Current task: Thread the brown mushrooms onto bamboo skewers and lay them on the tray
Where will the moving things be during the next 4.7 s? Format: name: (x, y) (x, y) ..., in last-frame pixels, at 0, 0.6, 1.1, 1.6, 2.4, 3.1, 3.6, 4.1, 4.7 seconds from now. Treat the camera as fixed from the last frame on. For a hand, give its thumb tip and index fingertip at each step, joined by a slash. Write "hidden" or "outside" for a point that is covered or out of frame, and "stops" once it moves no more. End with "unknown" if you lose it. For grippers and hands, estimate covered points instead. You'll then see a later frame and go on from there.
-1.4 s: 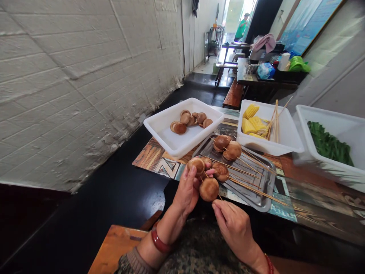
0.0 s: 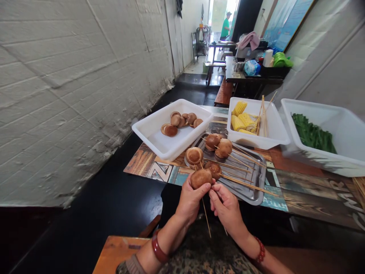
double bamboo skewer with two brown mushrooms: (201, 178) (198, 175) (198, 177) (204, 167) (207, 162) (208, 161) (205, 160) (213, 164) (207, 171)
left hand: (211, 185)/(205, 175) (209, 181)/(202, 171) (208, 179)/(198, 169) (214, 170)/(203, 160) (212, 169)/(210, 178) (210, 165)/(211, 173) (208, 164)/(208, 171) (216, 175)/(218, 176) (205, 163)/(209, 153)
right hand: (209, 190)/(208, 195) (208, 191)/(206, 198) (209, 193)/(205, 199) (211, 189)/(205, 189) (211, 180)/(208, 182) (211, 182)/(210, 186) (212, 184)/(210, 188) (222, 175)/(218, 176) (215, 181)/(212, 183)

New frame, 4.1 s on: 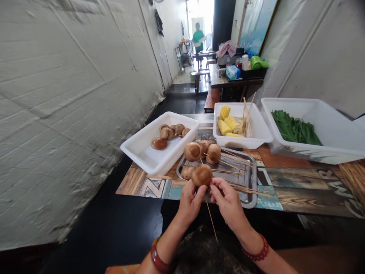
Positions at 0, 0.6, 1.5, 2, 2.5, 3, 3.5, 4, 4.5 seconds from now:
double bamboo skewer with two brown mushrooms: (201, 175) (196, 183) (197, 176) (195, 181) (197, 182) (199, 182) (201, 177) (202, 177) (202, 182)
left hand: (205, 185)/(208, 186) (189, 177)/(196, 165) (205, 197)/(206, 200) (206, 199)/(210, 218) (210, 202)/(214, 217) (212, 203)/(216, 219) (209, 200)/(211, 215) (213, 203)/(217, 214) (185, 166)/(189, 162)
right hand: (210, 185)/(208, 187) (205, 192)/(203, 195) (201, 186)/(201, 188) (199, 191)/(200, 199) (201, 189)/(202, 199) (205, 188)/(205, 201) (204, 187)/(201, 194) (206, 186)/(205, 196) (210, 187)/(211, 199)

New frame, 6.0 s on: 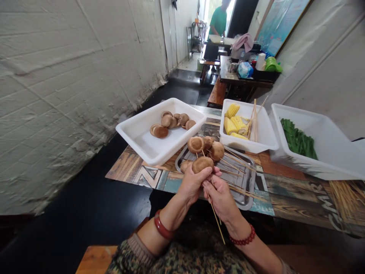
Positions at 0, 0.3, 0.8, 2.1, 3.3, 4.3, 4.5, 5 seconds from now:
double bamboo skewer with two brown mushrooms: (202, 165) (198, 161) (200, 164) (203, 166) (198, 175) (198, 176) stops
left hand: (214, 168)/(211, 166) (208, 163)/(206, 161) (212, 167)/(209, 162) (206, 164)/(203, 157) (180, 149)/(187, 148) (185, 153)/(189, 150) (181, 153)/(188, 150) (187, 157)/(189, 153)
right hand: (202, 180)/(203, 189) (200, 185)/(201, 193) (201, 188)/(203, 197) (209, 190)/(205, 192) (211, 198)/(207, 202) (208, 199)/(206, 208) (208, 200)/(205, 205) (206, 200)/(204, 211)

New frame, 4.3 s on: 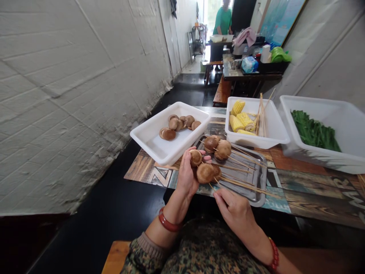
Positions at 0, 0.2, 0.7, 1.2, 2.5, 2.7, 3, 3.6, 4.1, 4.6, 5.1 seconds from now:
double bamboo skewer with two brown mushrooms: (205, 173) (204, 174) (203, 174) (206, 180) (202, 177) (205, 178) (204, 179) (205, 179) (205, 179) stops
left hand: (191, 151)/(195, 149) (188, 151)/(194, 149) (193, 154)/(196, 151) (198, 162)/(197, 151) (200, 162)/(201, 153) (206, 169)/(204, 157) (209, 175)/(207, 162) (214, 174)/(214, 168) (213, 173)/(212, 167) (214, 175)/(218, 173) (215, 175)/(218, 173)
right hand: (217, 194)/(216, 203) (216, 195)/(214, 200) (214, 194)/(214, 206) (213, 194)/(211, 202) (216, 190)/(212, 196) (217, 190)/(213, 196) (216, 191)/(213, 196) (217, 194)/(210, 194) (217, 196)/(210, 194) (216, 193)/(211, 196) (217, 194)/(210, 198)

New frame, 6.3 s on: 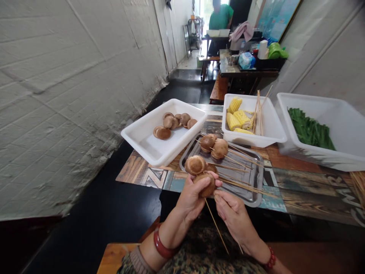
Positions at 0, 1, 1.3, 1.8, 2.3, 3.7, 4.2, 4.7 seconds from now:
double bamboo skewer with two brown mushrooms: (205, 184) (203, 184) (194, 173) (195, 171) (206, 175) (208, 173) (208, 178) (208, 178)
double bamboo skewer with two brown mushrooms: (220, 148) (220, 148) (220, 148) (220, 148) (220, 148) (220, 148) (218, 149) (232, 142)
left hand: (213, 179)/(213, 175) (210, 178)/(211, 175) (189, 158)/(198, 156) (182, 154)/(198, 153) (168, 167)/(180, 165) (208, 177)/(210, 160) (200, 174)/(202, 160) (196, 166)/(192, 153)
right hand: (215, 196)/(210, 200) (213, 197)/(206, 197) (209, 196)/(201, 199) (204, 203)/(203, 208) (239, 194)/(235, 200) (242, 176)/(233, 169) (226, 159)/(224, 163) (242, 157)/(235, 159)

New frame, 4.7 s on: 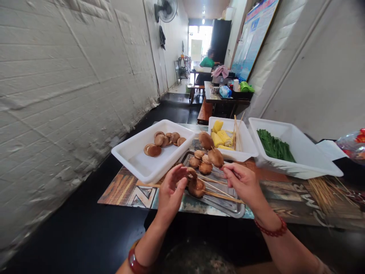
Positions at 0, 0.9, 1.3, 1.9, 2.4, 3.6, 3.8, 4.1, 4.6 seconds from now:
double bamboo skewer with two brown mushrooms: (216, 158) (179, 199) (180, 198) (184, 200) (184, 201) (182, 205) stops
left hand: (186, 178)/(183, 167) (160, 180)/(180, 176) (160, 179)/(179, 172) (172, 179)/(186, 178) (193, 198)/(189, 185) (183, 188)/(188, 188) (182, 185)/(185, 184) (180, 183)/(183, 186) (179, 187)/(181, 181)
right hand: (223, 169)/(219, 172) (188, 215)/(182, 220) (188, 215)/(184, 217) (196, 210)/(194, 214) (196, 210)/(194, 214) (196, 215)/(190, 218) (195, 215)/(189, 217) (195, 219)/(187, 214) (196, 221)/(188, 216)

